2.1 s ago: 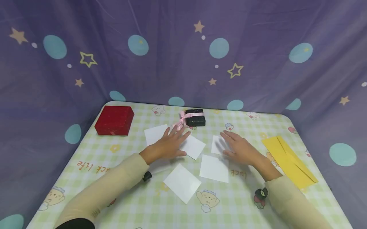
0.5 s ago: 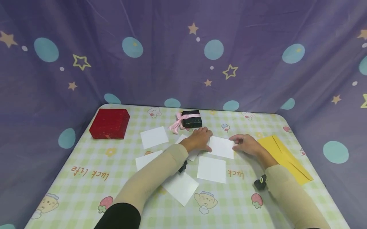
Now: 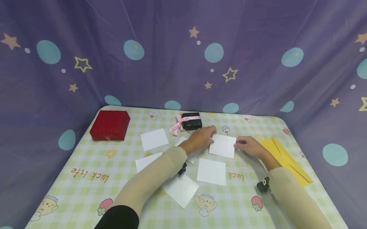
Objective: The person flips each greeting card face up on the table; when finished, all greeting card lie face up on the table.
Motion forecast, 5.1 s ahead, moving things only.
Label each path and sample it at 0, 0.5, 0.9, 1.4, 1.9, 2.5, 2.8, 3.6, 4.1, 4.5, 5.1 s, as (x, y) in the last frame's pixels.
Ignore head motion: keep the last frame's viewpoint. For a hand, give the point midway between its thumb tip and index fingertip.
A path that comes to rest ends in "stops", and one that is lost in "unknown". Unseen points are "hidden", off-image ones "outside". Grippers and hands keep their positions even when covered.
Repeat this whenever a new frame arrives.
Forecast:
greeting card with pink carnations: (222, 146) (230, 139) (229, 140) (228, 142) stops
left hand: (211, 138) (216, 143) (216, 146) (216, 149) (217, 149) (215, 150) (214, 149) (198, 162) (197, 166) (197, 166) (200, 161)
right hand: (230, 146) (235, 139) (234, 140) (233, 140) (232, 141) (233, 142) (232, 141) (218, 166) (218, 170) (218, 169) (222, 167)

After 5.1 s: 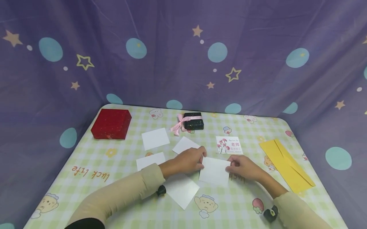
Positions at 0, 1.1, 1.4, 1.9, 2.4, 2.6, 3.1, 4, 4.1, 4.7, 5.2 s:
greeting card with four large red characters: (215, 172) (226, 158) (229, 161) (235, 166) (236, 167) stops
left hand: (201, 162) (211, 164) (213, 171) (220, 176) (220, 177) (220, 177) (220, 176) (194, 151) (188, 148) (175, 144) (176, 143)
right hand: (223, 169) (231, 155) (235, 158) (239, 162) (240, 164) (240, 163) (239, 164) (216, 152) (212, 151) (196, 149) (195, 151)

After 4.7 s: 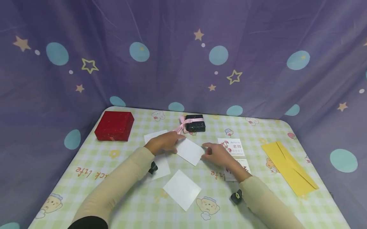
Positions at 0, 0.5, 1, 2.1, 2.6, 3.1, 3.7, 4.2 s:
greeting card with six red characters: (190, 151) (191, 151) (190, 151) (200, 134) (201, 135) (202, 140) (202, 143) (202, 145)
left hand: (177, 145) (178, 145) (178, 144) (183, 135) (187, 142) (188, 146) (189, 150) (188, 153)
right hand: (198, 151) (197, 152) (197, 152) (206, 134) (207, 132) (206, 137) (206, 141) (206, 143)

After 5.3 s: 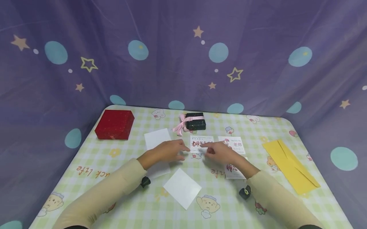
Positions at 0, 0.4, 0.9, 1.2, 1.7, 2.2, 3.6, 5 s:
greeting card with red blossom branch: (182, 188) (182, 188) (182, 188) (182, 188) (182, 188) (183, 190) (196, 161) (205, 166)
left hand: (183, 156) (174, 171) (172, 176) (172, 177) (172, 178) (173, 178) (178, 159) (191, 174)
right hand: (199, 151) (188, 171) (186, 181) (186, 182) (187, 182) (189, 184) (197, 160) (206, 159)

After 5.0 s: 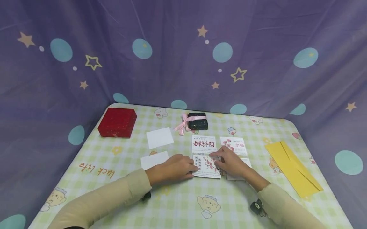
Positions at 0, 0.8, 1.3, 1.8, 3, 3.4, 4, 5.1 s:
greeting card with sunflowers: (160, 137) (160, 137) (160, 137) (160, 137) (158, 138) (159, 138) (159, 137) (170, 136)
left hand: (192, 174) (192, 174) (186, 166) (158, 144) (145, 138) (145, 138) (146, 136) (155, 138)
right hand: (207, 159) (207, 160) (207, 154) (192, 143) (163, 131) (164, 132) (165, 132) (175, 136)

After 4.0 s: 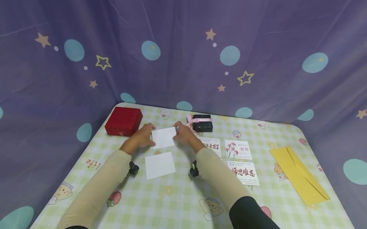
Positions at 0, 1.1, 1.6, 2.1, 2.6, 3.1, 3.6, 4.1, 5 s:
greeting card with sunflowers: (164, 137) (175, 137) (180, 142) (180, 143) (180, 143) (179, 145) (178, 145) (177, 145) (179, 143)
left hand: (151, 136) (160, 138) (163, 144) (165, 146) (166, 148) (164, 150) (163, 151) (159, 151) (145, 165)
right hand: (170, 133) (179, 137) (183, 141) (184, 143) (183, 142) (181, 145) (181, 146) (178, 146) (162, 162)

